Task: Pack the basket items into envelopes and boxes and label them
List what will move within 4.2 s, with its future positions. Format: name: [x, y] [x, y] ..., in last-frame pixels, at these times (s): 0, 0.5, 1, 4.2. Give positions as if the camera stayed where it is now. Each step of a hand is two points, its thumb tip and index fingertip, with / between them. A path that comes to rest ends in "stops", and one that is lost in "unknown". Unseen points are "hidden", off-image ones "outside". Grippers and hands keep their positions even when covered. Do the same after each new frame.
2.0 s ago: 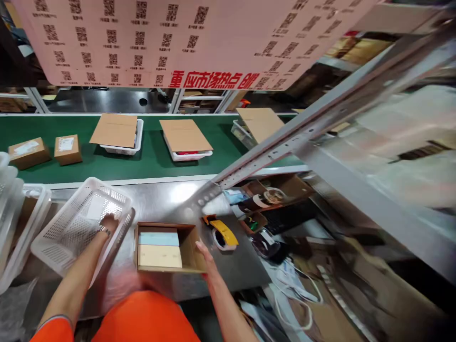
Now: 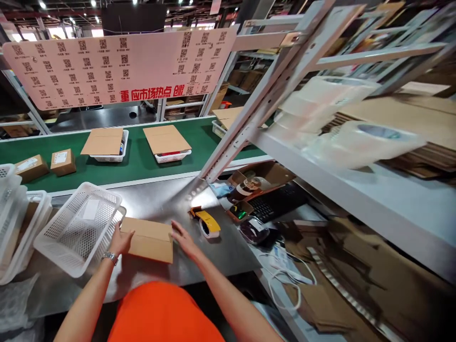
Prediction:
small brown cardboard box: [147, 240] [170, 248] [174, 249] [168, 229]
left hand: [131, 230]/[126, 221] [154, 234]/[150, 227] [161, 233]/[157, 225] [151, 215]/[149, 230]
right hand: [172, 231]/[172, 221] [208, 219]/[209, 218] [213, 218]/[205, 213] [214, 245]/[215, 227]

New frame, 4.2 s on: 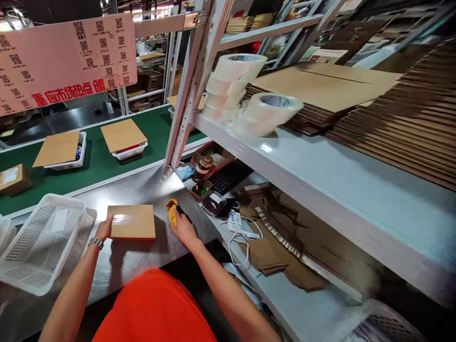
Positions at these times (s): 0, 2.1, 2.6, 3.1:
small brown cardboard box: [132, 223] [126, 203] stops
white shipping label: [60, 220] [106, 214] [130, 217] [146, 236]
left hand: [114, 214]/[114, 229] [97, 229]/[101, 223] [136, 229]/[136, 231] [131, 225]/[133, 220]
right hand: [175, 226]/[175, 210] [103, 222]/[102, 223] [137, 224]/[137, 229] [151, 233]/[153, 236]

